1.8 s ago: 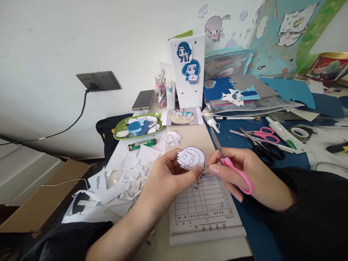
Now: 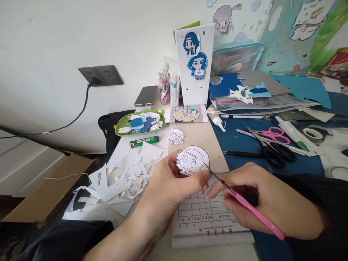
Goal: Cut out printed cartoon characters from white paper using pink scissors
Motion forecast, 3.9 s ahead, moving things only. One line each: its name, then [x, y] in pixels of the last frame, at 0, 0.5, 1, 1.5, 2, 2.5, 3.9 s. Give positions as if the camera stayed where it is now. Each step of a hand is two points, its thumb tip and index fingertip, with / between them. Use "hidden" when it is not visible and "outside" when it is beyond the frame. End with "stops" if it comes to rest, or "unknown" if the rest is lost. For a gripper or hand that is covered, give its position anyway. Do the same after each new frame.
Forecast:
pink-handled scissors: [241, 200] [239, 197] [244, 199] [246, 168] [251, 160] [252, 160] [227, 198]
paper cutout of a cartoon head: [194, 159] [193, 157] [195, 158] [210, 180] [217, 160] [216, 162] [186, 147]
left hand: [214, 175]/[205, 173] [213, 168]/[209, 176] [214, 172]/[213, 186] [221, 197]/[221, 204] [216, 168]/[215, 182] [216, 174]/[224, 172] [195, 157]/[189, 144]
right hand: [223, 211]/[210, 203] [227, 207]/[211, 203] [219, 215]/[213, 205] [219, 172]/[227, 179] [225, 165]/[238, 173] [224, 162]/[234, 172] [208, 202]/[195, 194]

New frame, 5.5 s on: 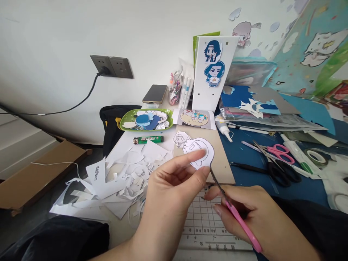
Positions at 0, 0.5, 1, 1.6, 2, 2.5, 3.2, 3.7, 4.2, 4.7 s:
pink-handled scissors: [232, 209] [244, 195] [246, 187] [251, 197] [250, 209] [250, 215] [247, 215] [250, 217] [249, 217] [246, 213]
paper cutout of a cartoon head: [200, 153] [200, 153] [207, 157] [206, 160] [206, 162] [208, 164] [210, 166] [209, 173] stops
left hand: [208, 166]/[203, 154] [209, 166]/[202, 154] [211, 165]/[216, 160] [222, 169]/[200, 148] [223, 170]/[217, 172] [229, 177]/[221, 176] [229, 177]/[223, 184] [231, 183]/[235, 204] [228, 185]/[235, 207] [226, 181]/[227, 203]
right hand: [216, 210]/[208, 212] [219, 195]/[222, 199] [224, 206]/[225, 190] [228, 221]/[226, 200] [240, 247]/[224, 213] [237, 255]/[219, 214] [227, 231]/[221, 218] [232, 227]/[230, 224] [231, 225]/[223, 216] [233, 225]/[245, 223]

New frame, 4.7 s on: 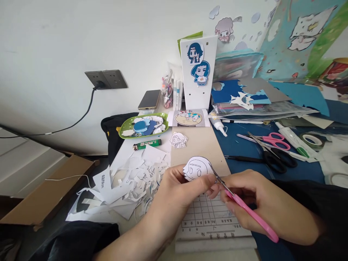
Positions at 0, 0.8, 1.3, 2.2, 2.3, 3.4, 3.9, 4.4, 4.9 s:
pink-handled scissors: [240, 202] [239, 198] [241, 202] [238, 200] [238, 200] [241, 203] [238, 201] [236, 199] [238, 191]
paper cutout of a cartoon head: [199, 170] [199, 171] [201, 174] [202, 174] [201, 174] [206, 180] [205, 179] stops
left hand: [216, 175]/[217, 194] [215, 174]/[209, 186] [216, 174]/[209, 192] [218, 172]/[209, 196] [218, 172]/[209, 194] [220, 177]/[217, 196] [217, 176]/[213, 196] [217, 175]/[212, 195] [217, 173]/[210, 186]
right hand: [230, 214]/[238, 211] [231, 213]/[215, 207] [226, 220]/[215, 210] [231, 215]/[217, 211] [231, 215]/[217, 212] [229, 221]/[236, 214] [228, 215]/[223, 215] [226, 213]/[224, 217] [219, 203]/[228, 200]

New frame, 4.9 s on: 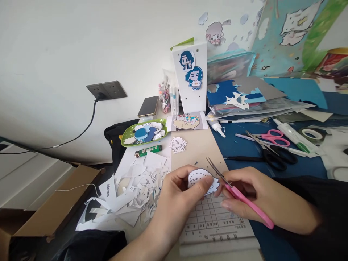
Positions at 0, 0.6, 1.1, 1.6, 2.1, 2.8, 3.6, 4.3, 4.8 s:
pink-handled scissors: [237, 192] [241, 190] [248, 191] [247, 197] [253, 203] [250, 207] [246, 201] [234, 192] [240, 156]
left hand: [214, 176]/[209, 189] [214, 175]/[213, 181] [215, 175]/[213, 180] [218, 177]/[216, 195] [223, 185]/[220, 200] [219, 185]/[212, 206] [216, 179]/[212, 198] [217, 181]/[217, 194] [220, 182]/[218, 186]
right hand: [220, 206]/[228, 202] [223, 214]/[220, 201] [236, 218]/[220, 204] [233, 227]/[234, 210] [236, 230]/[234, 217] [234, 237]/[227, 220] [228, 233]/[223, 212] [230, 217]/[221, 198] [230, 169]/[226, 158]

